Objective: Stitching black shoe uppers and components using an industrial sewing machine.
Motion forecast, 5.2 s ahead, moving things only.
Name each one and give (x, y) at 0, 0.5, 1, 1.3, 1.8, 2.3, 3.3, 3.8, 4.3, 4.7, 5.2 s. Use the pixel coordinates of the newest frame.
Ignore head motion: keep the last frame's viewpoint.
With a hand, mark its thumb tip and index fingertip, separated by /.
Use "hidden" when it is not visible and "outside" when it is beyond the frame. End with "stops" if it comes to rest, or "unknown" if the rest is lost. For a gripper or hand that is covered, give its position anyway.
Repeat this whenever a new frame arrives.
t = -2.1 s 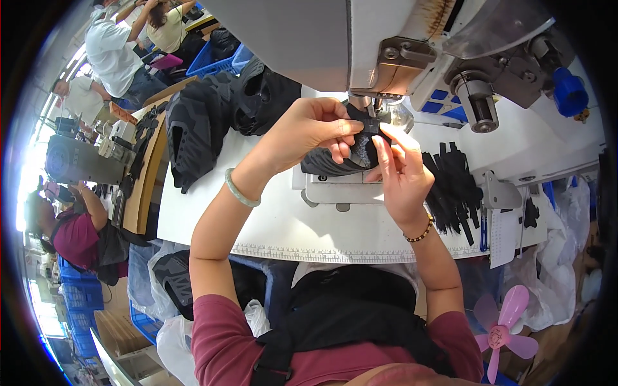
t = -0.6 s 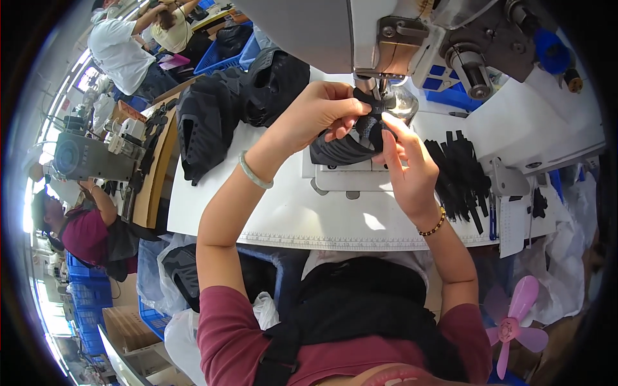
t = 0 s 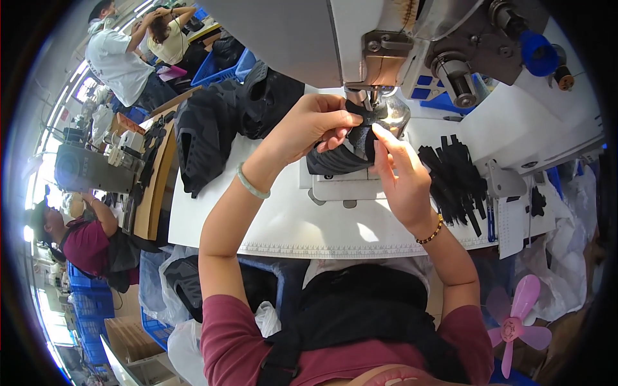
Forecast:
black shoe upper: (343, 154) (344, 166) (346, 164) (347, 166) (280, 193) (280, 191) (282, 183) (273, 173) (267, 176) (265, 173) (261, 207)
left hand: (357, 118)/(350, 125) (353, 117)/(354, 119) (361, 98)/(359, 112) (365, 99)/(363, 113) (282, 195)/(283, 178) (267, 204)/(264, 168) (282, 191)/(303, 182) (276, 187)/(286, 177) (266, 191)/(282, 187) (273, 186)/(283, 185) (224, 207)/(235, 193)
right hand: (376, 152)/(376, 131) (375, 151)/(379, 129) (387, 137)/(403, 140) (386, 137)/(403, 143) (315, 192)/(324, 170) (293, 211)/(289, 196) (321, 183)/(311, 180) (322, 193)/(309, 191) (312, 211)/(298, 205) (305, 201)/(283, 200) (292, 253)/(281, 249)

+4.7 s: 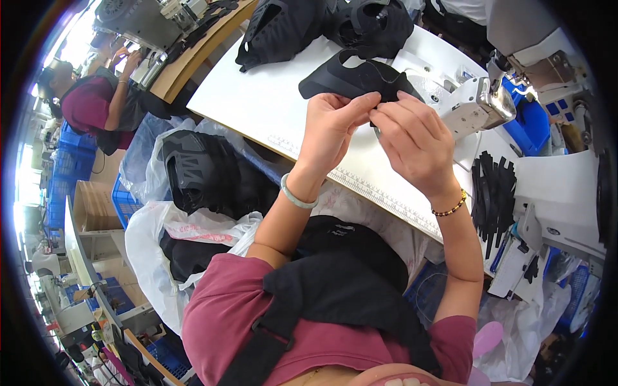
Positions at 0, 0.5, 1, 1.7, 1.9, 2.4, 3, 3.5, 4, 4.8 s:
black shoe upper: (355, 78) (319, 110) (240, 56) (272, 30) stops
black shoe upper: hidden hidden hidden hidden hidden hidden (386, 28) (365, 19) (415, 52) (434, 182)
left hand: (369, 92)/(376, 98) (284, 90)/(302, 84) (203, 60)/(209, 50) (230, 18)/(230, 16) (297, 1)/outside (372, 12)/(356, 9) (401, 21)/(396, 15) (398, 20)/(386, 12) (389, 32)/(393, 24) (465, 118)/(443, 126)
right hand: (392, 125)/(380, 109) (337, 173)/(328, 162) (227, 116)/(231, 107) (298, 147)/(296, 144) (340, 177)/(317, 171) unknown

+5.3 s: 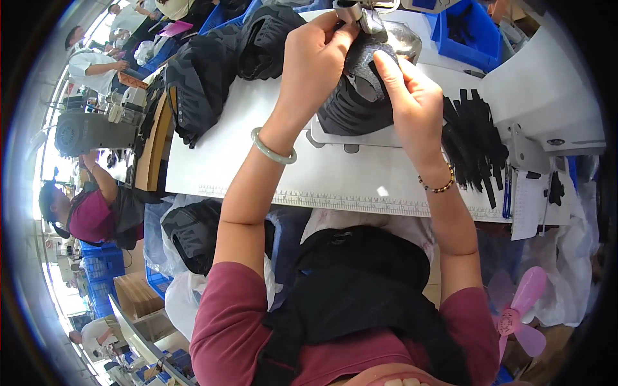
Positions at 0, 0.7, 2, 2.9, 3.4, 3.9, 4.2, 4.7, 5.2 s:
black shoe upper: (355, 99) (357, 94) (343, 86) stops
short black webbing strip: hidden hidden hidden hidden hidden (390, 126) (396, 152) (391, 147) (388, 145)
left hand: (349, 26)/(350, 33) (358, 34)/(368, 43) (365, 145)/(363, 126) (458, 152)/(461, 147) (451, 144)/(449, 139) (367, 139)/(369, 130) (384, 141)/(395, 129) (385, 145)/(387, 133) (382, 141)/(382, 134)
right hand: (376, 62)/(370, 63) (380, 75)/(378, 72) (439, 296)/(434, 284) (476, 178)/(485, 161) (475, 157)/(485, 140) (398, 149)/(395, 148) (402, 154)/(398, 145) (398, 149)/(398, 140) (393, 140)/(397, 139)

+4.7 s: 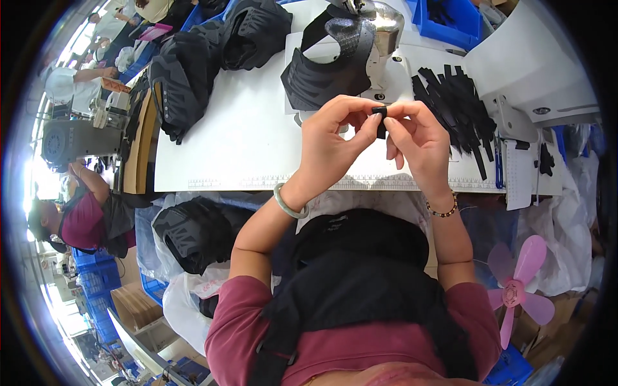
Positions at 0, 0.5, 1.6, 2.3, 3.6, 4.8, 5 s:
black shoe upper: (328, 68) (328, 68) (328, 68) (340, 54) (331, 56) (304, 66) (258, 88)
short black webbing strip: (380, 122) (377, 119) (323, 65) (351, 30) (349, 32) hidden hidden
left hand: (375, 120)/(376, 108) (371, 116)/(371, 109) (325, 63)/(329, 63) (337, 26)/(337, 38) (338, 26)/(334, 34) (333, 34)/(332, 39) (285, 99)/(280, 87)
right hand: (388, 123)/(386, 113) (382, 114)/(385, 113) (372, 88)/(387, 71) (359, 57)/(371, 38) (356, 65)/(363, 37) (345, 81)/(362, 78) (310, 91)/(313, 56)

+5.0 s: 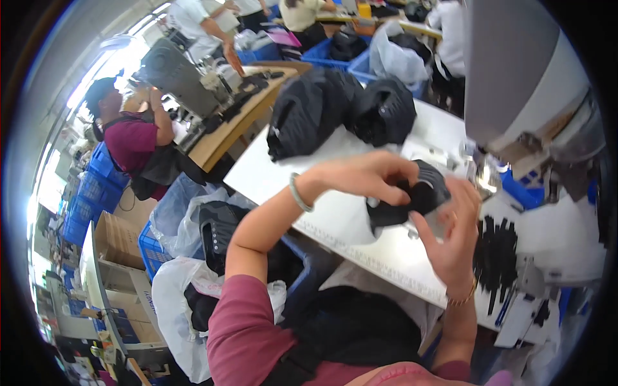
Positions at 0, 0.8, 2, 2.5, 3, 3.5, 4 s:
black shoe upper: (410, 196) (383, 189) (283, 141) (291, 122) stops
black shoe upper: (382, 111) (382, 111) (382, 111) (382, 111) (378, 94) (341, 149) (327, 195)
left hand: (404, 201)/(403, 189) (387, 178)/(390, 154) (248, 132)/(254, 122) (314, 89)/(311, 85) (399, 116)/(387, 107) (347, 163)/(347, 159) (306, 188)/(317, 177)
right hand: (424, 208)/(442, 188) (405, 228)/(403, 217) (280, 211)/(277, 203) (282, 185)/(281, 177) (380, 219)/(374, 209) (383, 211)/(383, 170) (367, 157)/(363, 144)

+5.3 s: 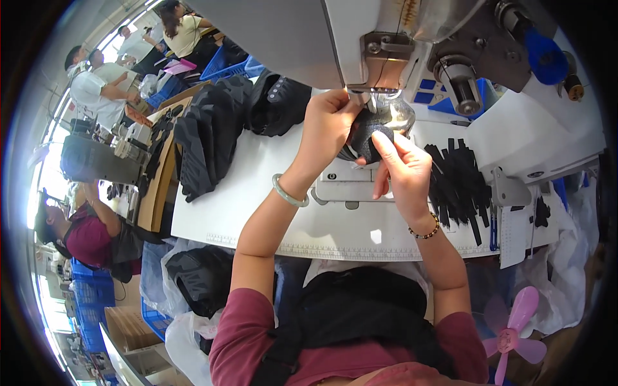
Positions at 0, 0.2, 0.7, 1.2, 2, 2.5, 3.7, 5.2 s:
black shoe upper: (367, 138) (370, 134) (351, 135) (350, 147) (351, 152) stops
short black webbing strip: hidden hidden hidden hidden hidden (431, 164) (398, 194) (346, 126)
left hand: (361, 94)/(361, 113) (363, 95)/(367, 110) (366, 100)/(372, 106) (364, 113)/(368, 103) (377, 232)/(384, 227) (382, 213)/(396, 204) (393, 191)/(395, 184) (336, 127)/(340, 134)
right hand: (379, 137)/(367, 143) (380, 139)/(368, 142) (381, 142)/(373, 141) (385, 145)/(376, 157) (445, 183)/(449, 178) (439, 158)/(437, 156) (404, 190)/(407, 185) (384, 151)/(397, 150)

